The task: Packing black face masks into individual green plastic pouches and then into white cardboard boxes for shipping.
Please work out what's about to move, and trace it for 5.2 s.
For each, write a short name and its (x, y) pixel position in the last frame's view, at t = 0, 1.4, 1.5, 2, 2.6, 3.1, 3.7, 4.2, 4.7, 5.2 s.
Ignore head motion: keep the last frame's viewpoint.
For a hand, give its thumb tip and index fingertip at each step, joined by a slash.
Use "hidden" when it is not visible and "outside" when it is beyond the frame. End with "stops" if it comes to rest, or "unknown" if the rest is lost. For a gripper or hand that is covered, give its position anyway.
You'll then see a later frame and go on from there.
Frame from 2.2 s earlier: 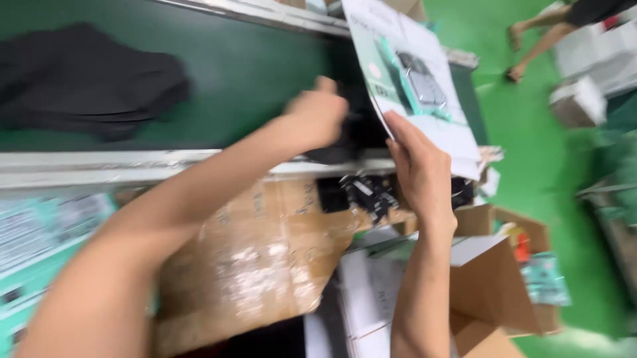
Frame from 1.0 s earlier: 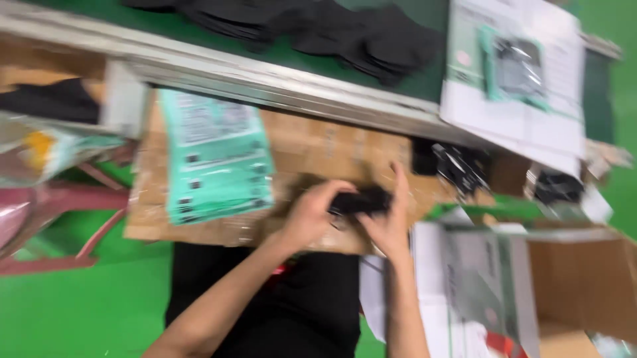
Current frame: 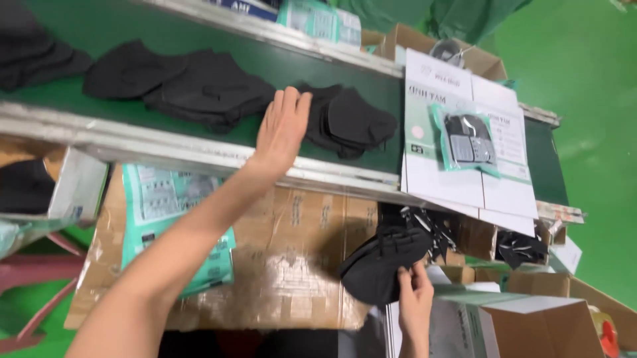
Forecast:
stack of black masks: (383, 265) (264, 247) (269, 239) (307, 273) (309, 212) (243, 240) (303, 261) (307, 219) (320, 273) (317, 293)
green plastic pouch: (171, 199) (171, 199) (171, 199) (171, 199) (169, 188) (198, 198) (287, 218) (298, 205) (331, 267) (325, 285)
left hand: (299, 115)/(306, 93) (250, 270)/(237, 244) (252, 264)/(239, 239) (294, 292)/(280, 232) (180, 215)/(178, 210) (202, 226)/(207, 218) (283, 263)/(272, 237) (320, 311)/(322, 307) (304, 257)/(311, 246) (305, 264)/(307, 254)
right hand: (401, 266)/(403, 250) (119, 213)/(91, 124) (249, 257)/(266, 175) (294, 286)/(333, 236) (322, 211)/(324, 196) (253, 229)/(253, 222) (318, 252)/(330, 238) (324, 262)/(325, 247) (370, 272)/(384, 258) (376, 267)/(375, 267)

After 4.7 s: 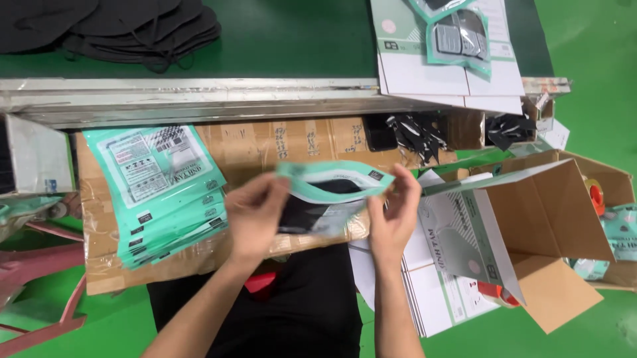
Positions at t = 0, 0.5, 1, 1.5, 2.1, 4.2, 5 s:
stack of black masks: (320, 204) (322, 225) (304, 190) (305, 191) hidden hidden hidden
green plastic pouch: (331, 199) (329, 217) (307, 181) (304, 180) (319, 185) hidden hidden
green pouch filled with masks: (459, 40) (459, 40) (459, 40) (459, 40) (367, 175) hidden hidden
green pouch filled with masks: (438, 5) (438, 5) (438, 5) outside (372, 111) hidden hidden
stack of black masks: (149, 30) (149, 30) (149, 30) (149, 30) (149, 30) (251, 20) (304, 200)
left hand: (300, 191)/(304, 179) (303, 199)/(302, 189) (307, 196)/(302, 182) (299, 199)/(295, 180) (315, 183)/(316, 164) (256, 58)/(258, 21) (294, 235)/(260, 172)
right hand: (371, 192)/(383, 174) (376, 187)/(376, 187) (339, 150)/(340, 146) outside (384, 173)/(382, 139) unknown

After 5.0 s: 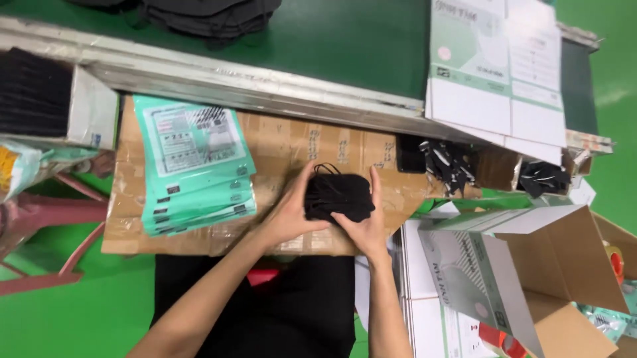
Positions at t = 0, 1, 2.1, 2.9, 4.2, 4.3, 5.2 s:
stack of black masks: (338, 196) (252, 172) (324, 186) (314, 214) (310, 197) (303, 198) (584, 334)
green plastic pouch: (194, 141) (185, 132) (304, 153) (323, 214) (310, 181) (304, 179) (597, 327)
green pouch filled with masks: hidden hidden hidden (579, 63) (520, 64) (496, 65) (616, 298)
left hand: (329, 222)/(312, 159) (213, 163)/(223, 153) (311, 199)/(306, 189) (324, 215)/(328, 192) (288, 167)/(280, 149) (286, 162)/(277, 141) (501, 206)/(512, 175)
right hand: (330, 210)/(369, 166) (262, 162)/(254, 156) (340, 190)/(371, 173) (346, 223)/(358, 212) (497, 65)/(512, 49) (486, 68)/(494, 52) (593, 333)/(590, 321)

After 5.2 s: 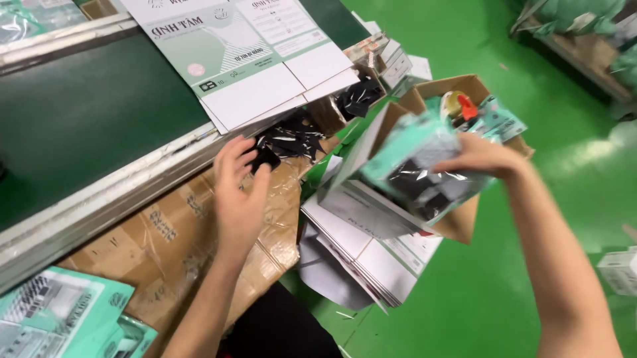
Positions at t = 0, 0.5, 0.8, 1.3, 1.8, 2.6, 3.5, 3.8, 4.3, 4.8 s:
stack of flat white printed cartons: (249, 45) (249, 45) (235, 49) (223, 60) (60, 132) stops
stack of black masks: (426, 181) (388, 191) (388, 191) (388, 191) hidden hidden hidden hidden hidden hidden
green plastic pouch: (426, 169) (388, 187) (388, 187) (388, 187) hidden hidden hidden hidden hidden hidden
stack of black masks: hidden outside outside outside outside (168, 233) (199, 245) (151, 256) (121, 351) (128, 326)
green plastic pouch: (60, 318) (60, 318) (60, 318) (60, 318) (60, 318) (60, 318) (60, 318) outside outside (52, 333)
left hand: (269, 167)/(252, 138) (206, 114)/(150, 94) (217, 124)/(173, 98) (233, 129)/(189, 106) outside (100, 308)/(62, 279) outside/(57, 345) outside outside outside
right hand: (438, 169)/(435, 159) (350, 92)/(352, 74) (346, 102)/(337, 62) (349, 84)/(349, 69) (365, 110)/(352, 86) (163, 261)/(144, 221) (206, 255)/(195, 238) (146, 260)/(144, 241) (95, 357)/(103, 338) (128, 323)/(126, 305)

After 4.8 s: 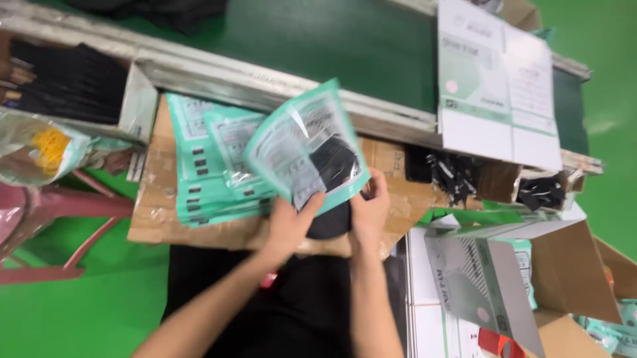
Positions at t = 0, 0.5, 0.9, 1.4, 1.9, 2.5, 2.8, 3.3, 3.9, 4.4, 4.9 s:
stack of black masks: (333, 187) (338, 153) (352, 192) (357, 219) (383, 209) (390, 201) stops
green plastic pouch: (307, 149) (337, 152) (373, 188) (379, 207) (389, 203) (403, 191) stops
stack of black masks: hidden (299, 2) (299, 2) (299, 2) outside outside (424, 143) (351, 197) (354, 195) (435, 206) (333, 214)
green plastic pouch: (239, 144) (239, 144) (239, 144) (239, 144) (239, 144) (239, 144) (239, 144) (239, 144) (239, 144) (320, 174) (313, 160)
left hand: (317, 195)/(297, 173) (355, 238)/(357, 227) (348, 192)/(347, 181) (350, 186)/(349, 179) outside (279, 10)/outside (347, 142)/(381, 125) (331, 229)/(320, 163) (314, 200)/(318, 167) (308, 227)/(316, 220) (312, 209)/(318, 198)
right hand: (346, 187)/(353, 176) (361, 199)/(356, 195) (395, 204)/(410, 190) (401, 196)/(397, 197) (402, 194)/(417, 181) (375, 190)/(381, 176) (389, 181)/(440, 146) (334, 222)/(378, 171) (349, 208)/(353, 194) (440, 222)/(441, 213) (341, 216)/(346, 209)

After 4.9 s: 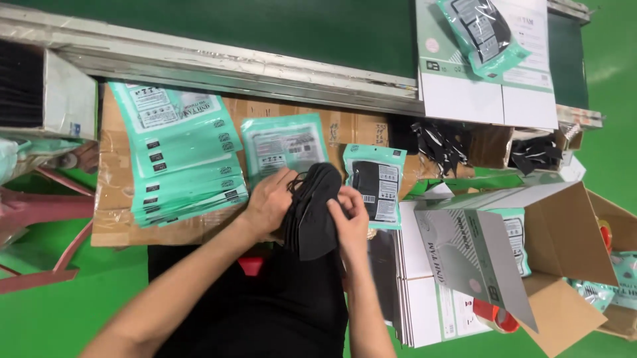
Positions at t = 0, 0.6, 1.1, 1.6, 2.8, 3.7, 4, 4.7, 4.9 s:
green plastic pouch: (373, 186) (373, 186) (373, 186) (373, 186) (394, 153) (517, 171) (610, 260) hidden hidden
stack of black masks: (315, 211) (332, 204) (319, 150) (325, 211) (401, 207) (516, 216) (608, 301) hidden hidden
green plastic pouch: (286, 154) (336, 146) (300, 148) (315, 209) (420, 194) outside outside (543, 210) hidden
green plastic pouch: hidden (292, 150) (292, 150) (292, 150) (292, 150) (292, 150) (292, 150) (292, 150) (311, 145)
green pouch filled with masks: (483, 32) (483, 32) (483, 32) (483, 32) (483, 32) (560, 154) (604, 233) hidden hidden
left hand: (296, 200)/(302, 189) (305, 190)/(288, 166) (320, 199)/(314, 186) (336, 203)/(336, 188) (377, 196)/(360, 172) (424, 220)/(422, 176) (437, 261)/(447, 213) (342, 227)/(345, 202) (329, 208)/(314, 172)
right hand: (329, 203)/(334, 196) (354, 192)/(359, 174) (341, 198)/(339, 202) (358, 216)/(369, 201) (412, 197)/(435, 177) (478, 245)/(499, 216) (617, 293)/(612, 279) (501, 259)/(518, 220) (486, 206)/(505, 187)

